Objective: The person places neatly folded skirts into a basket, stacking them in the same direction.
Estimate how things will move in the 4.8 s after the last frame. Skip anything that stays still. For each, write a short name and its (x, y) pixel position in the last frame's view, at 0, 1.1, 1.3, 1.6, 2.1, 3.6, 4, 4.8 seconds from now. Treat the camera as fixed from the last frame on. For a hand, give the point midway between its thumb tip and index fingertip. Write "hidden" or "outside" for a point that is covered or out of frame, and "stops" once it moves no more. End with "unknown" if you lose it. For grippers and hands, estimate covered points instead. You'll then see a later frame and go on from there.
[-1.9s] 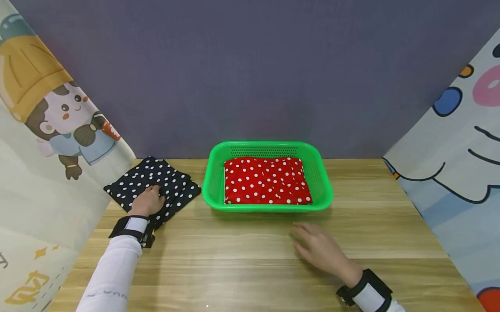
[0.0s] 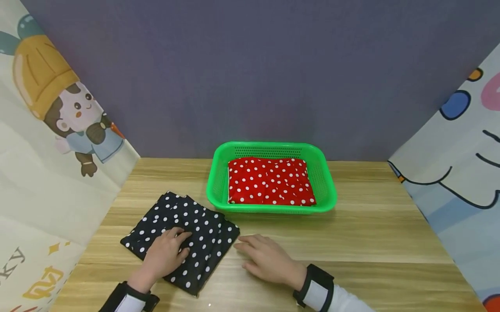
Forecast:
folded black skirt with white polka dots: (181, 240) (214, 254) (224, 256) (232, 258) (246, 260) (272, 260) stops
left hand: (189, 243) (207, 250) (201, 245) (203, 250) (216, 257) (244, 260) (239, 248) (232, 245)
right hand: (240, 257) (247, 262) (254, 261) (265, 261) (279, 261) (308, 253) (314, 241) (319, 241)

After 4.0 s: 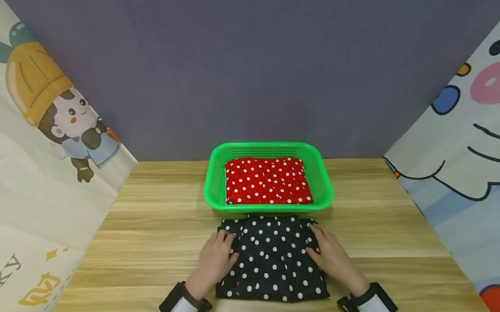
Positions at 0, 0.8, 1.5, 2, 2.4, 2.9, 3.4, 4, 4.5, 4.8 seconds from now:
folded black skirt with white polka dots: (271, 259) (272, 258) (270, 259) (270, 259) (270, 262) (272, 258) (272, 245) (271, 224) (271, 203) (271, 195)
left hand: (237, 248) (231, 245) (231, 245) (234, 247) (232, 252) (230, 251) (231, 239) (232, 217) (233, 195) (234, 186)
right hand: (311, 239) (316, 239) (315, 240) (312, 242) (312, 245) (317, 241) (319, 228) (314, 206) (313, 186) (312, 176)

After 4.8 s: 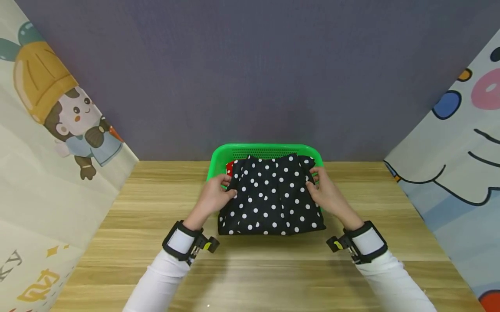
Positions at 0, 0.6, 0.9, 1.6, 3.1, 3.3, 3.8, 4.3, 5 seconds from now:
folded black skirt with white polka dots: (271, 196) (271, 177) (272, 172) (270, 172) (269, 180) stops
left hand: (235, 186) (238, 166) (239, 161) (239, 165) (237, 170) (239, 173) (236, 171) (238, 167) (241, 184)
right hand: (313, 178) (311, 160) (310, 154) (305, 154) (302, 166) (302, 167) (304, 166) (301, 170) (301, 183)

